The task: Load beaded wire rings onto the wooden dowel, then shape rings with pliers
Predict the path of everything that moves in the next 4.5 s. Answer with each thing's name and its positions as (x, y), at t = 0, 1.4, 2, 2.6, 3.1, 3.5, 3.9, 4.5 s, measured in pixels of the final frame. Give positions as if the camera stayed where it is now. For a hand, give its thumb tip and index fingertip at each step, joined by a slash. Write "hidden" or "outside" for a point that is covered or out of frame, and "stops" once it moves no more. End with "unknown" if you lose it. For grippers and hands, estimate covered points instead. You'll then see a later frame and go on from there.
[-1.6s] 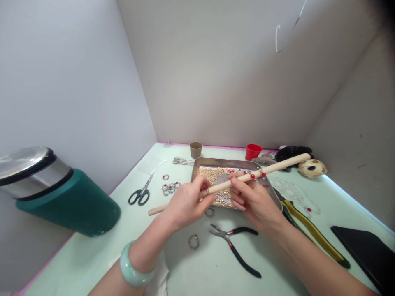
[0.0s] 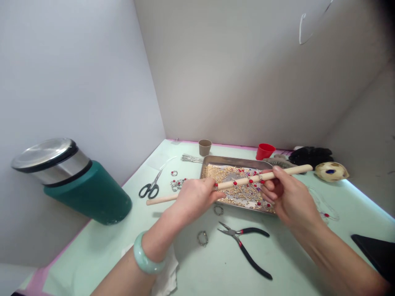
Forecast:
wooden dowel: (230, 184) (232, 164) (233, 167) (228, 178) (227, 177) (225, 175) stops
wire ring with red bead: (215, 186) (229, 163) (232, 165) (227, 178) (226, 177) (225, 175) (224, 174) (223, 171)
wire ring with red bead: (174, 173) (174, 173) (172, 168) (169, 164) (172, 162) (175, 160) (189, 163) (212, 167)
left hand: (222, 193)/(211, 194) (212, 178)/(208, 164) (177, 164)/(175, 164) (172, 165)/(172, 163) (170, 161)/(174, 159) (176, 159)/(176, 156) (188, 160)/(184, 155) (182, 165)/(184, 166)
right hand: (273, 167)/(268, 176) (268, 179)/(267, 178) (267, 187)/(267, 184) (267, 193)/(264, 187) unknown

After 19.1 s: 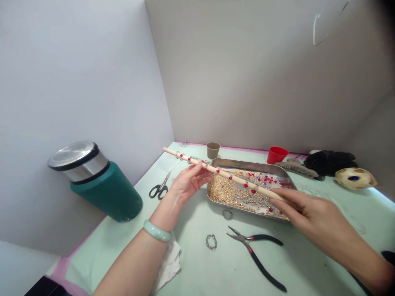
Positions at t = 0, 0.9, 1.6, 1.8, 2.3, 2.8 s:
left hand: (203, 165)/(207, 165) (212, 170)/(218, 172) (217, 175)/(216, 172) (216, 174)/(216, 170) (211, 167)/(217, 168) (204, 163)/(208, 165)
right hand: (273, 198)/(265, 191) (269, 201)/(263, 191) (266, 204)/(261, 197) (269, 204)/(264, 195) (264, 206)/(257, 196) (270, 203)/(265, 194)

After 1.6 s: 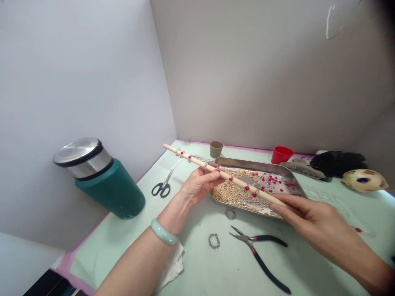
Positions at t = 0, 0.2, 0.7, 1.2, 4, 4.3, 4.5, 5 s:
wooden dowel: (228, 177) (229, 177) (227, 175) (231, 177) (252, 179) (251, 180) (246, 178) (245, 175)
left hand: (221, 174)/(220, 171) (220, 173)/(220, 169) (215, 166)/(221, 166) (208, 162)/(212, 164) (194, 162)/(192, 155) (191, 159)/(192, 157) (188, 158)/(189, 155) (187, 156)/(186, 154)

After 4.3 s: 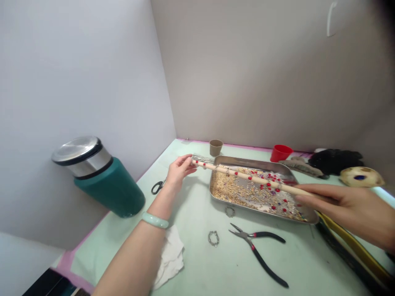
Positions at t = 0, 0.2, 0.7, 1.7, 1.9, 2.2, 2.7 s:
wooden dowel: (250, 178) (246, 176) (244, 173) stops
left hand: (191, 158)/(192, 155) (188, 156)/(188, 154) (187, 155)/(186, 152) (216, 178)/(216, 182) (233, 211)/(233, 219) (229, 217)/(226, 223) (227, 214)/(232, 222)
right hand: (295, 196)/(288, 189) (294, 194)/(286, 187) (290, 188)/(286, 182) stops

